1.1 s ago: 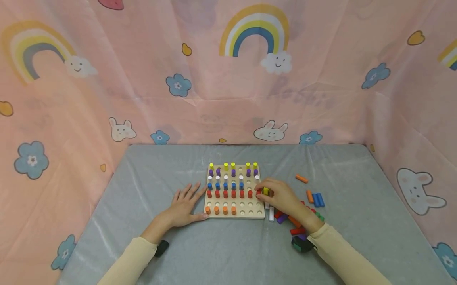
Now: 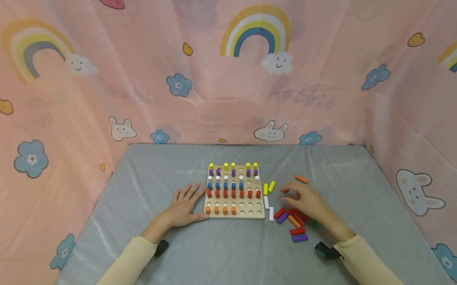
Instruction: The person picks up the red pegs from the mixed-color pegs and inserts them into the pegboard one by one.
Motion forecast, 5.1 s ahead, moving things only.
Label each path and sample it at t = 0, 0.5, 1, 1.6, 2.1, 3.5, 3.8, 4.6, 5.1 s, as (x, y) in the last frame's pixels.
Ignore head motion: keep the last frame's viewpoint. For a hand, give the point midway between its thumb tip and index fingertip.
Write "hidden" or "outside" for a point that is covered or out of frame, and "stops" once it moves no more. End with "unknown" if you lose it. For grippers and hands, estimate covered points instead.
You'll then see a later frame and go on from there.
red peg: hidden (298, 200) (295, 199) (284, 193) (270, 193) (236, 195) (227, 194) (211, 196) (209, 198)
right hand: (286, 195) (295, 201) (294, 201) (285, 196) (272, 194) (239, 196) (231, 195) (215, 198) (212, 199)

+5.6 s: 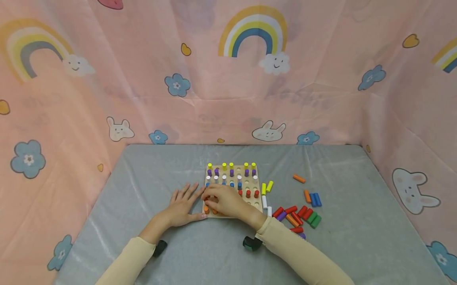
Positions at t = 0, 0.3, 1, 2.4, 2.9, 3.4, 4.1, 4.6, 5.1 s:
red peg: (291, 210) (291, 210) (291, 210) (291, 210) (291, 210) (288, 208) (283, 198) stops
right hand: (210, 200) (211, 201) (220, 198) (291, 199) (292, 208) (289, 209) (285, 202) (284, 198) (283, 198)

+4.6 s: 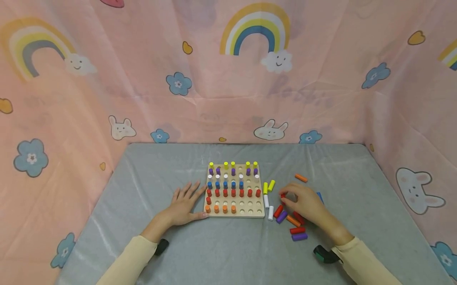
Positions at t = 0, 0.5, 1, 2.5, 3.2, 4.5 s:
red peg: (283, 195) (284, 195) (273, 192) (237, 196) (227, 195) (218, 198)
right hand: (285, 197) (285, 197) (274, 194) (240, 197) (228, 197) (221, 199)

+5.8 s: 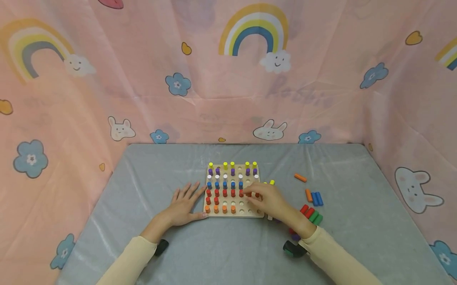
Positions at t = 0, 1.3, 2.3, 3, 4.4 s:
red peg: (279, 209) (279, 209) (276, 212) (276, 204) (258, 198)
right hand: (250, 196) (284, 206) (278, 215) (278, 206) (260, 200)

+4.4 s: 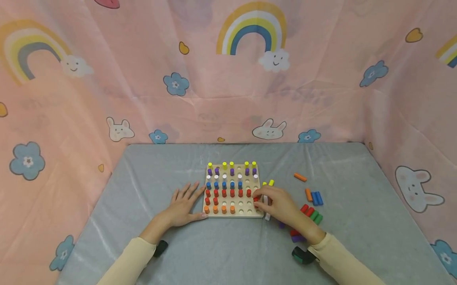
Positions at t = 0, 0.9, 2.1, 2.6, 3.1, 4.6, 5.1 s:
red peg: (257, 199) (243, 195) (226, 197) stops
right hand: (259, 200) (245, 197) (229, 198) (228, 200) (228, 200) (286, 201) (296, 207)

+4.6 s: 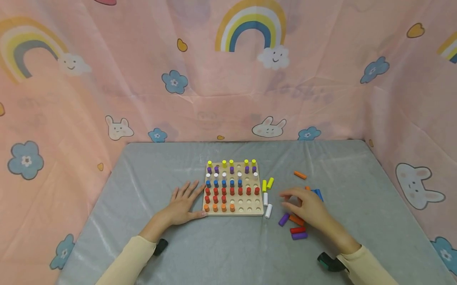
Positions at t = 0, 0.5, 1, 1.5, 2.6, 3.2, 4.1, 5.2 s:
red peg: (298, 215) (298, 215) (297, 212) (295, 209) (286, 200) (276, 197) (255, 194) (238, 195)
right hand: (286, 199) (296, 205) (296, 209) (296, 208) (287, 202) (277, 199) (257, 195) (240, 196)

